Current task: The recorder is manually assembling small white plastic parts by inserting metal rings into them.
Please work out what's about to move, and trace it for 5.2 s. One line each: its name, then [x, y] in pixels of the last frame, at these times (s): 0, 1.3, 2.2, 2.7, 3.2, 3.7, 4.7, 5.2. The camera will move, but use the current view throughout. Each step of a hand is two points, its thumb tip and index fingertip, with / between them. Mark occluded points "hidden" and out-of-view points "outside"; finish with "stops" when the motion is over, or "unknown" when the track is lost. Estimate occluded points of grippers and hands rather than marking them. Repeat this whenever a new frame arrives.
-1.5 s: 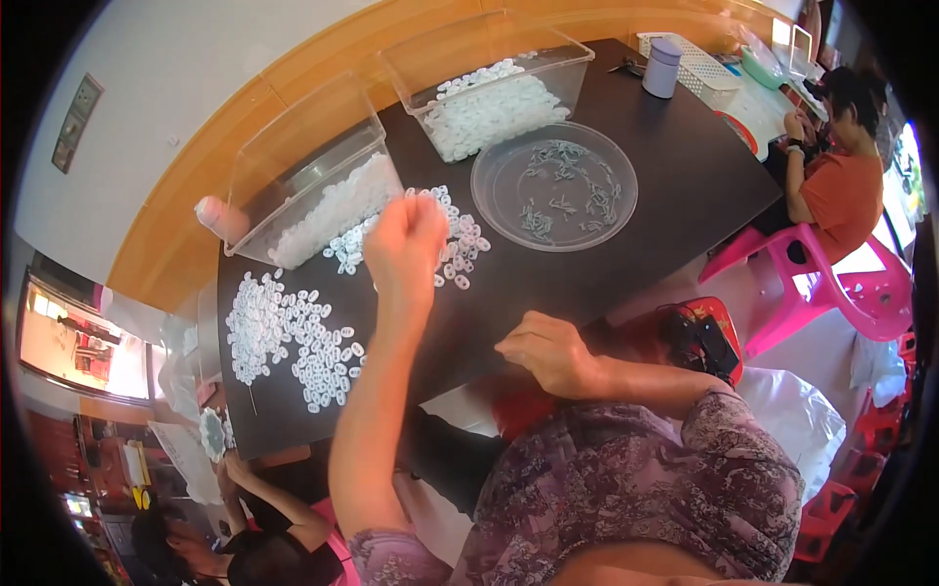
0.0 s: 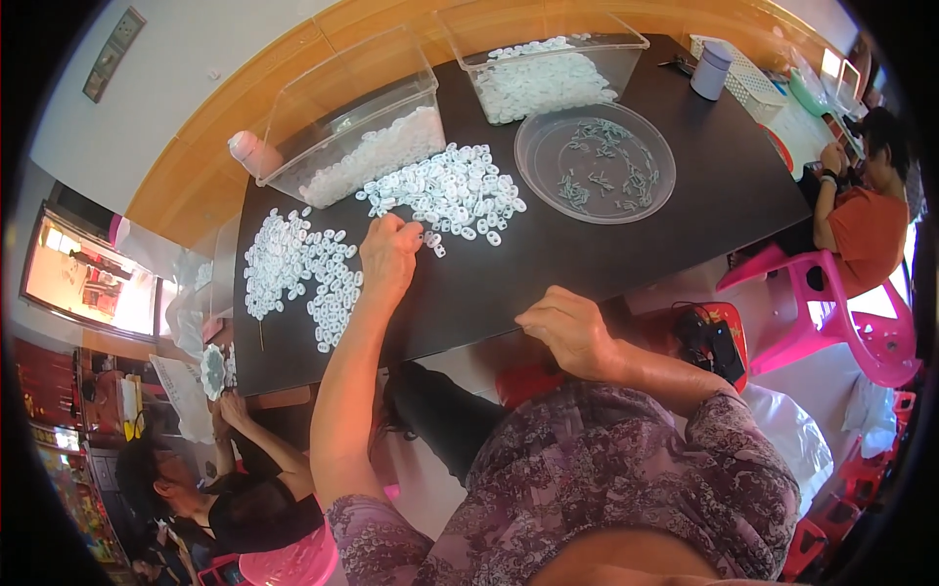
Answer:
white oval plastic piece: hidden [455, 278] [466, 269] [470, 283] [474, 300] [476, 301] [481, 309] [475, 314]
left hand: [415, 240]/[416, 228] [462, 285]/[453, 273] [461, 277]/[460, 268] [464, 282]/[463, 282] [474, 297]/[475, 298] [476, 303]/[478, 299] [475, 308]/[481, 310] [468, 312]/[474, 313]
right hand: [531, 328]/[526, 318] [470, 274]/[469, 285] [482, 266]/[480, 278] [496, 286]/[494, 281] [603, 190]/[608, 191] [600, 180]/[605, 179] [601, 186]/[602, 184] [502, 292]/[498, 286]

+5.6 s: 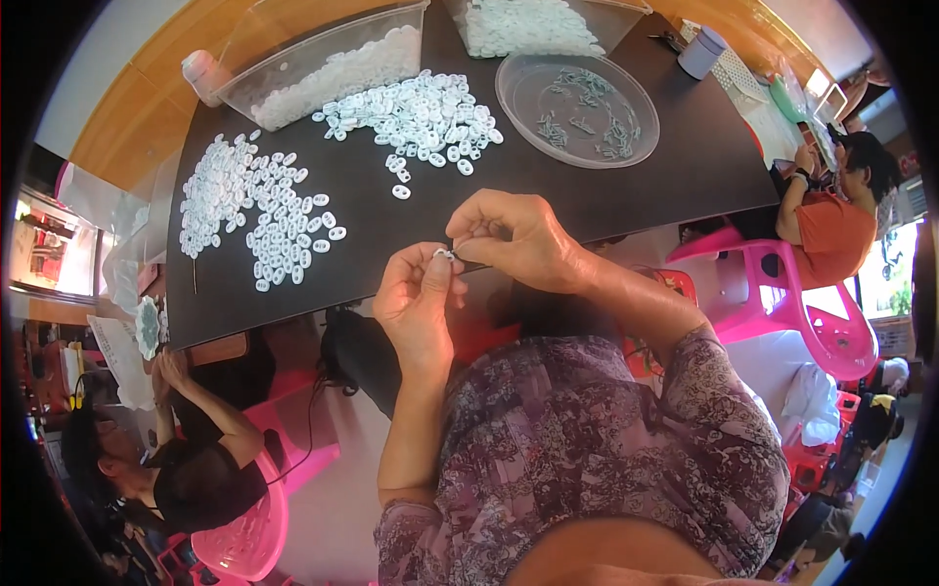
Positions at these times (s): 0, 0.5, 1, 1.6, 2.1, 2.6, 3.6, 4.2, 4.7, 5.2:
white oval plastic piece: [442, 255] [441, 260] [439, 263] [433, 264] [409, 262] [400, 260] [408, 259] [410, 263] [413, 258] [417, 257]
white oval plastic piece: [401, 192] [401, 192] [401, 192] [401, 192] [401, 192] [399, 205] [413, 240] [411, 246] stops
small metal ring: [453, 251] [450, 258] [444, 260] [438, 262] [416, 255] [407, 252] [412, 251] [412, 255] hidden hidden
left hand: [439, 255]/[440, 249] [442, 262]/[442, 256] [439, 263]/[439, 260] [433, 265]/[434, 262] [406, 260]/[411, 257] [397, 260]/[402, 256] [407, 259]/[407, 247] [410, 262]/[409, 250] [414, 257]/[405, 239] [420, 255]/[409, 233]
right hand: [464, 249]/[458, 235] [460, 255]/[454, 240] [451, 260]/[445, 251] [448, 259]/[449, 257] [435, 195]/[433, 188] [409, 207]/[413, 201] [425, 237]/[413, 229] [425, 242]/[415, 236] [426, 244]/[416, 243] [433, 247]/[427, 245]

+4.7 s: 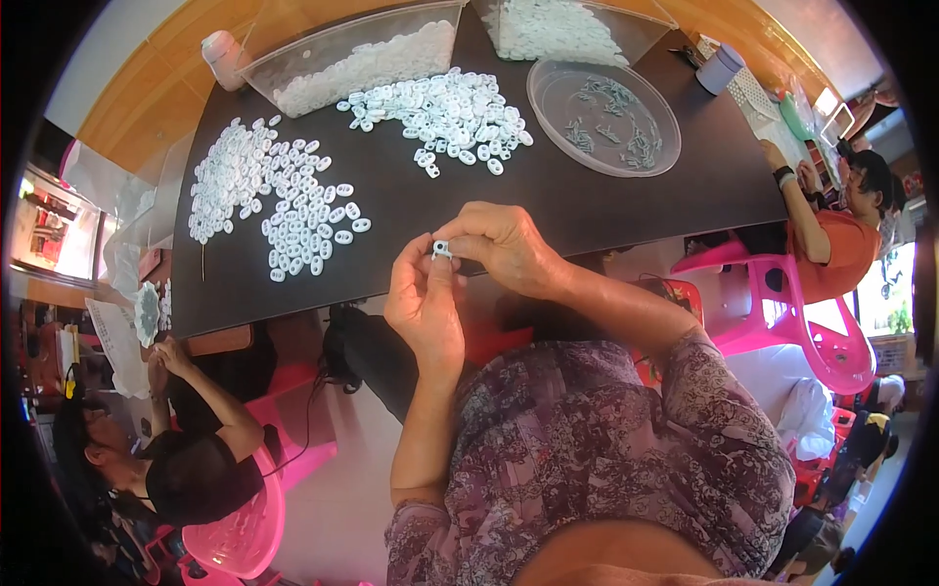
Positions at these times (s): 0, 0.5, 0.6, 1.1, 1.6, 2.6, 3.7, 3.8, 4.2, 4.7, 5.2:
white oval plastic piece: [440, 256] [444, 255] [447, 254] [445, 249] [450, 259] [449, 269] [453, 277] [455, 277] stops
white oval plastic piece: [442, 248] [445, 247] [447, 245] [447, 243] [451, 251] [450, 261] [455, 272] stops
left hand: [442, 255]/[433, 237] [448, 253]/[436, 231] [448, 251]/[438, 231] [438, 246]/[434, 234] [439, 259]/[436, 242] [443, 272]/[437, 249] [441, 282]/[440, 266] [442, 281]/[443, 266] [445, 281]/[444, 268] [445, 277]/[449, 269] [444, 272]/[449, 262]
right hand: [454, 243]/[443, 241] [461, 246]/[455, 244] [461, 248]/[455, 246] [465, 253]/[448, 229] [462, 268]/[450, 238] [464, 275]/[450, 244] [460, 285]/[459, 257] stops

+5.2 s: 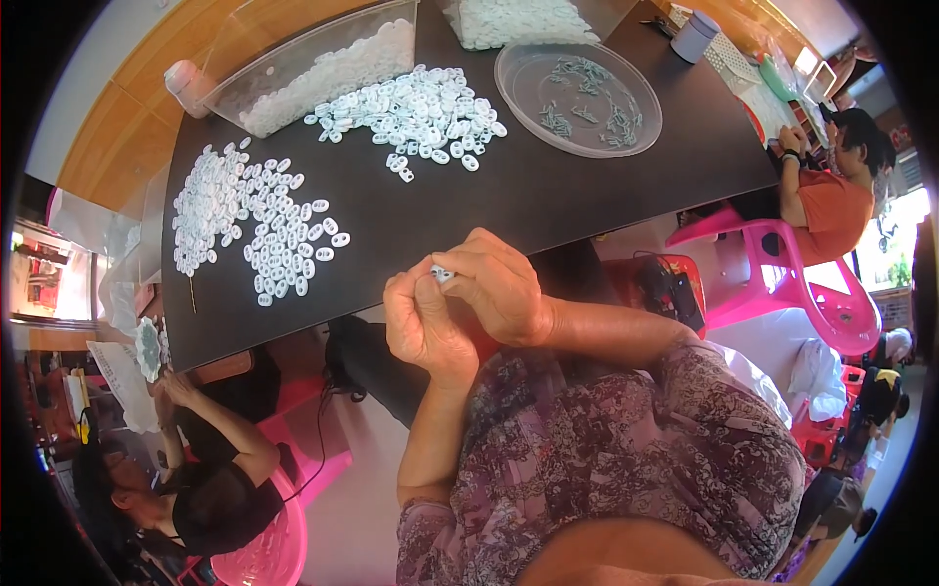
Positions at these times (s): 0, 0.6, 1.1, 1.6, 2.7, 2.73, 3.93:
white oval plastic piece: [442, 275] [493, 143] hidden hidden hidden hidden hidden
white oval plastic piece: [442, 272] [494, 140] hidden hidden hidden hidden hidden
white oval plastic piece: [406, 174] [406, 174] hidden hidden [449, 235] stops
left hand: [426, 278]/[431, 267] [400, 216]/[398, 199] [407, 200]/[410, 187] [413, 198]/[411, 186] [452, 238]/[447, 223] stops
right hand: [449, 284]/[445, 261] [504, 153]/[498, 130] outside [537, 79]/[532, 74] [568, 107]/[570, 107] [565, 105]/[567, 105] [563, 110]/[563, 110]

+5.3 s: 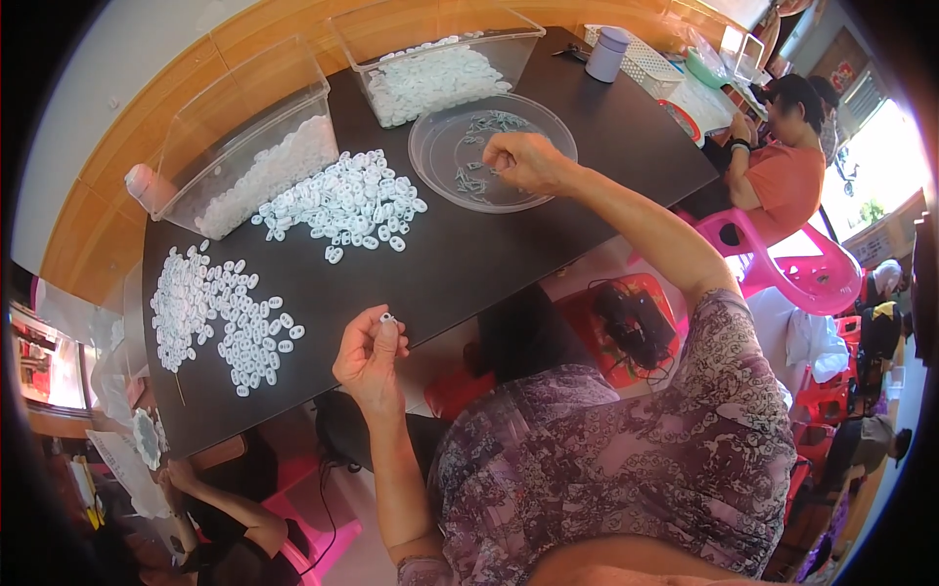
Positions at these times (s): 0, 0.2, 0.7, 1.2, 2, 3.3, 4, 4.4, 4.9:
white oval plastic piece: hidden hidden [385, 321] [384, 321] [382, 320] [380, 339] [379, 339] [373, 336] [371, 333]
small metal ring: hidden hidden hidden hidden hidden [387, 338] [384, 336] [377, 334] [366, 327]
right hand: [507, 168]/[491, 159] [511, 155]/[491, 148] [524, 179]/[519, 177] [513, 178]/[506, 177] [499, 178]/[502, 177] [394, 336]/[391, 326] [387, 336]/[386, 326] [386, 329]/[383, 323] [385, 325]/[383, 321]

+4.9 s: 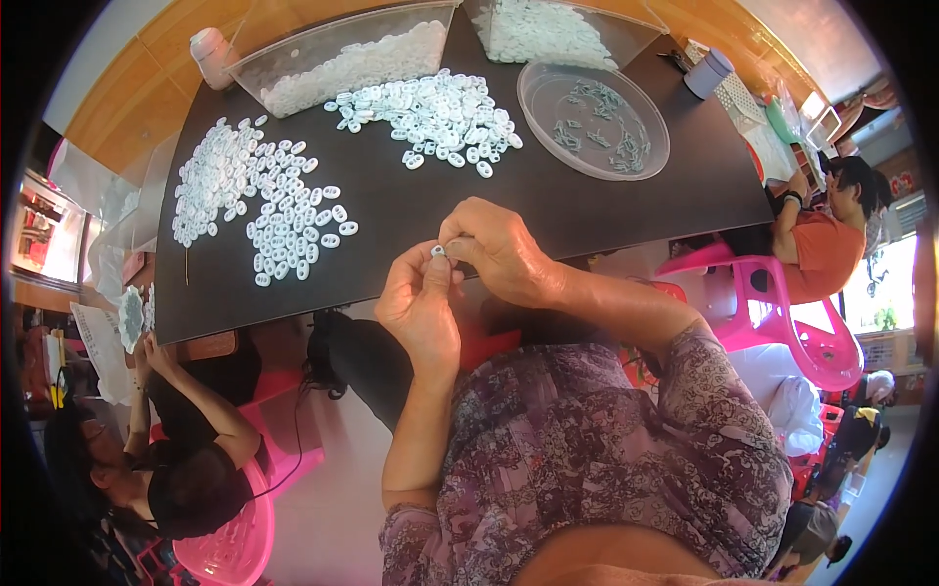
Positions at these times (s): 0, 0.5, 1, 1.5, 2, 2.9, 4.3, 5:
white oval plastic piece: [437, 251] [413, 241] [410, 242] [411, 241] [419, 247] [417, 252] [435, 250] [427, 258]
white oval plastic piece: [414, 161] [414, 161] [414, 161] [427, 190] [427, 220] [416, 235] [440, 240] [431, 248]
left hand: [441, 254]/[440, 244] [416, 243]/[413, 233] [413, 244]/[412, 236] [412, 244]/[411, 235] [420, 245]/[416, 234] [418, 250]/[415, 244] [426, 251]/[423, 231] [414, 263]/[414, 243]
right hand: [455, 246]/[453, 242] [435, 174]/[430, 166] [439, 177]/[430, 174] [436, 184]/[422, 179] [435, 215]/[432, 212] [432, 229]/[430, 228] [447, 256]/[440, 231] [439, 267]/[434, 240]

